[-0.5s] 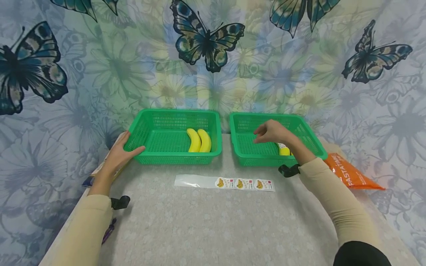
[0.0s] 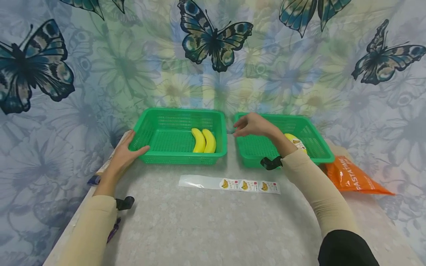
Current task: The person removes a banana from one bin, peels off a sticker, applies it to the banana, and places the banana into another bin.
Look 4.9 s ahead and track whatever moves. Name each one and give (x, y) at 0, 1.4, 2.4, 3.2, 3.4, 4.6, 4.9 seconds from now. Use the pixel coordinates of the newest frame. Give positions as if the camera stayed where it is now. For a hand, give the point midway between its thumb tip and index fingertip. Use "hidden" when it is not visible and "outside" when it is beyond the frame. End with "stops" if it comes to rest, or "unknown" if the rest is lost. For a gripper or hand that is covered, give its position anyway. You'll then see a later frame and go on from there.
yellow banana: (200, 140) (200, 140) (197, 143) (197, 138) (199, 136) (214, 136) (221, 147)
right hand: (228, 132) (192, 127) (191, 138) (193, 132) (194, 129) (209, 128) (215, 138)

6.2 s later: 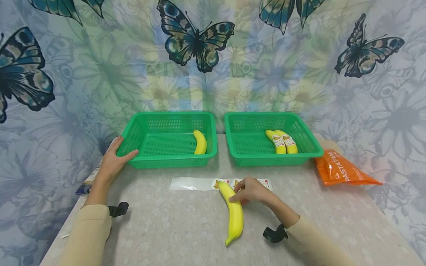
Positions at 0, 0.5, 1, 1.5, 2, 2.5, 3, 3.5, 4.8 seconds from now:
yellow banana: (235, 212) (235, 221) stops
left hand: (124, 143) (124, 143) (117, 143) (161, 161) (205, 189) (206, 194) stops
right hand: (226, 197) (226, 205) (226, 206) (226, 205) (226, 205) (225, 206) (227, 200) (218, 180) (209, 181)

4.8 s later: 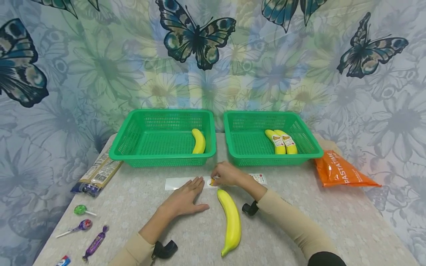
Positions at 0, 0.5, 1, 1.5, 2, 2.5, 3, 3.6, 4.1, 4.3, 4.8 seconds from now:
white sticker with banana picture: (215, 181) (216, 182) (223, 178) (225, 179) (229, 180) (233, 182) (233, 196) (232, 213) stops
left hand: (201, 193) (202, 194) (202, 192) (202, 189) (215, 199) (219, 210) (219, 211) unknown
right hand: (207, 181) (208, 179) (216, 173) (219, 173) (224, 173) (228, 175) (229, 189) (228, 205) stops

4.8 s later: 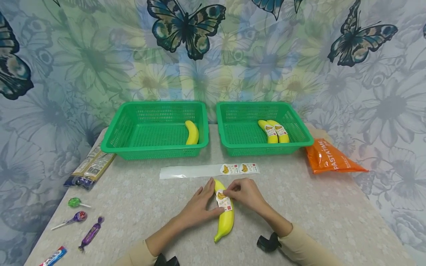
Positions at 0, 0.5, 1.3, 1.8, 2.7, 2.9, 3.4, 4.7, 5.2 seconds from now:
right hand: (220, 193) (221, 193) (223, 194) (222, 194) (222, 194) (222, 194) (222, 198) (221, 199) (220, 202)

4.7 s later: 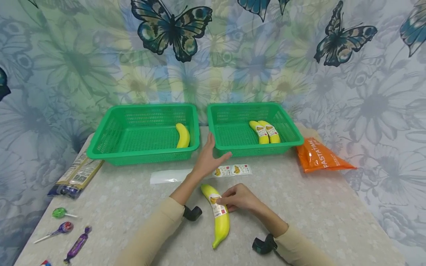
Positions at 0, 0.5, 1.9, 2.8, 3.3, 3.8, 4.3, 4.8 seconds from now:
yellow banana: (221, 214) (220, 218) (236, 200) (257, 139) (254, 121) (252, 124) (253, 132) (253, 134)
white sticker with banana picture: (218, 206) (217, 209) (233, 193) (254, 133) (252, 116) (250, 120) (251, 128) (251, 131)
left hand: (215, 143) (218, 130) stops
right hand: (213, 202) (212, 205) (226, 189) (249, 130) (247, 113) (246, 119) (246, 126) (247, 130)

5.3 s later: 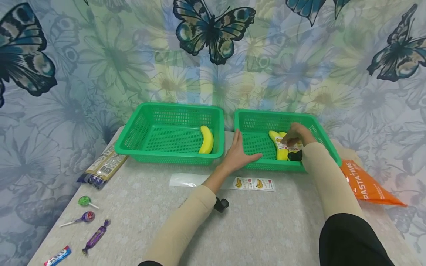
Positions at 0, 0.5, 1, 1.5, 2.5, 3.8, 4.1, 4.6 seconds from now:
left hand: (245, 141) (245, 141) (245, 141) (231, 147) (129, 135) stops
right hand: (278, 141) (278, 136) (274, 135) (268, 138) (266, 142) (207, 129) (199, 125) (197, 125)

